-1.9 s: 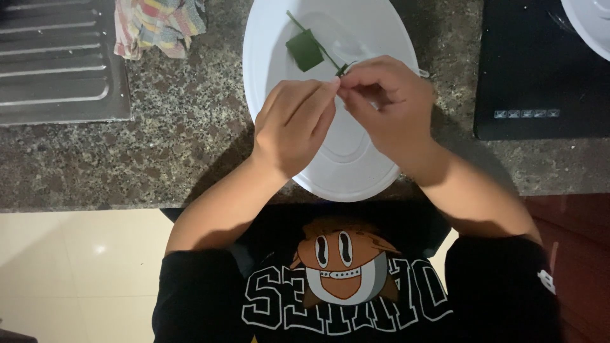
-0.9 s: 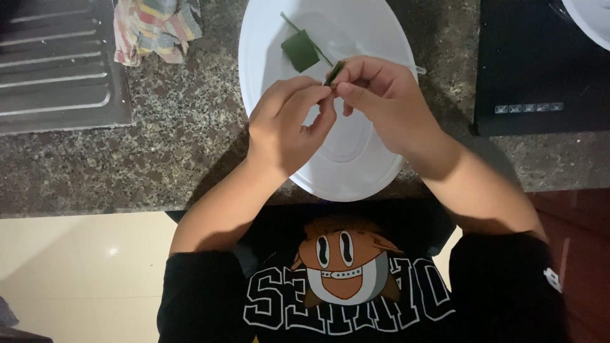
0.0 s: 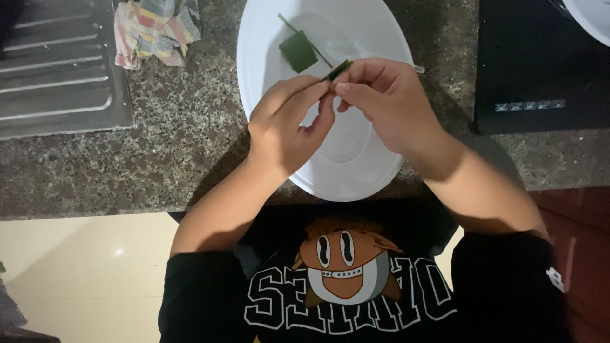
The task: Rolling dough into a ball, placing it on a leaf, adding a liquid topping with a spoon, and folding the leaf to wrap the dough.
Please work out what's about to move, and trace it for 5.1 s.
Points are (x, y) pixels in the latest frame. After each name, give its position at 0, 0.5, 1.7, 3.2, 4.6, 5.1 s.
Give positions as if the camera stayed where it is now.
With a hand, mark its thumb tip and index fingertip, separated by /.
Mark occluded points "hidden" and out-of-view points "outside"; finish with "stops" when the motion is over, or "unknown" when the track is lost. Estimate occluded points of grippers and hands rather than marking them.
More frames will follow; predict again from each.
folded green leaf packet: (337, 71) (333, 81) (343, 76) (322, 64) (337, 80) (332, 81)
thin green leaf tying strip: hidden hidden hidden (327, 84) (349, 115) (309, 72)
left hand: (325, 91)/(328, 86) (320, 102)/(324, 106) (303, 75)/(337, 69) (300, 71)/(310, 62) (316, 85)/(321, 82) (308, 80)/(318, 75)
right hand: (335, 84)/(338, 97) (333, 91)/(333, 94) (349, 70)/(349, 67) (332, 84)/(347, 43) (331, 97)/(329, 83) (331, 95)/(331, 91)

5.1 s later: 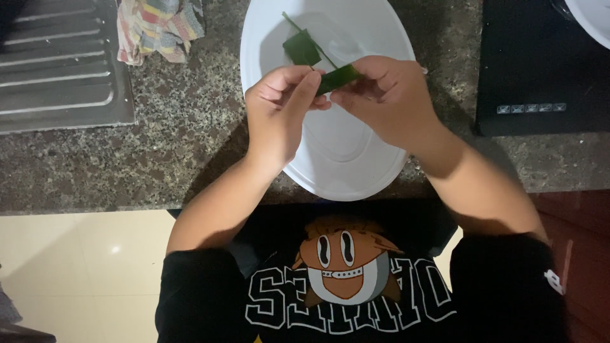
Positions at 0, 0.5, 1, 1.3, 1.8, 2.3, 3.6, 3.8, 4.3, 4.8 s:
folded green leaf packet: (336, 79) (334, 80) (351, 102) (351, 100) (342, 82) (333, 78) (326, 67) (317, 63) (350, 134) (355, 120)
thin green leaf tying strip: (314, 70) (324, 75) (333, 81) (351, 63) hidden hidden (329, 96) (322, 88) (340, 106) (338, 86)
left hand: (313, 78)/(322, 74) (311, 75)/(319, 81) (334, 93)/(336, 104) (337, 91)/(342, 99) (322, 78)/(327, 86) (303, 77)/(314, 81) (318, 80)/(321, 80) (299, 71)/(300, 62) (344, 124)/(327, 120) (357, 139)/(332, 111)
right hand: (335, 94)/(335, 89) (334, 95)/(329, 90) (349, 91)/(347, 91) (350, 81)/(341, 83) (331, 100)/(327, 105) (339, 108)/(372, 97) (376, 65)/(373, 32) (339, 96)/(336, 98) (364, 109)/(351, 121) (352, 121)/(346, 114)

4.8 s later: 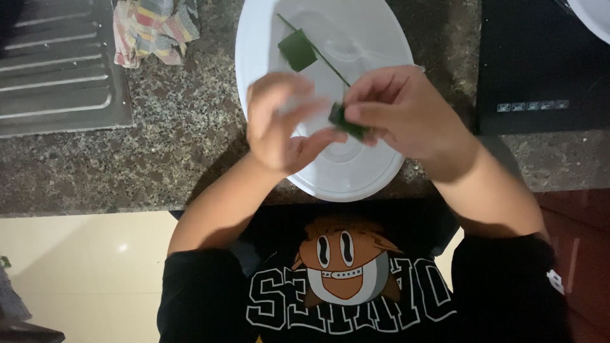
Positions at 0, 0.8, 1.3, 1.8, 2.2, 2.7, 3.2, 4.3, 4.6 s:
folded green leaf packet: (349, 122) (316, 82) (318, 83) (334, 95) (326, 93) (321, 90) (323, 92) (345, 107) (345, 112)
thin green leaf tying strip: (331, 88) (327, 56) (332, 59) hidden hidden hidden hidden (323, 119) (325, 134)
left hand: (350, 142)/(323, 115) (313, 85)/(310, 101) (322, 91)/(322, 96) (331, 98)/(329, 103) (329, 97)/(326, 103) (321, 94)/(321, 94) (325, 97)/(325, 97) (309, 85)/(314, 73) (329, 118)/(326, 114)
right hand: (346, 123)/(340, 116) (328, 92)/(334, 87) (333, 87)/(336, 86) (343, 80)/(341, 63) (334, 87)/(333, 84) (333, 88)/(336, 89) (334, 88)/(337, 90) (348, 101)/(346, 96) (349, 105)/(345, 101)

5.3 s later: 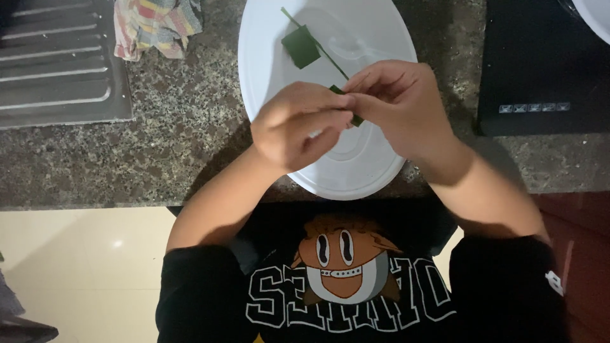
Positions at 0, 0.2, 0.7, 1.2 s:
thin green leaf tying strip: (335, 113) (336, 107) (339, 93) (343, 107)
left hand: (343, 118)/(352, 120) (333, 105)/(338, 107) (330, 98)/(318, 72) (338, 106)/(326, 70)
right hand: (339, 101)/(340, 100) (345, 88)/(349, 87) (347, 87)/(349, 88) (344, 105)/(348, 104)

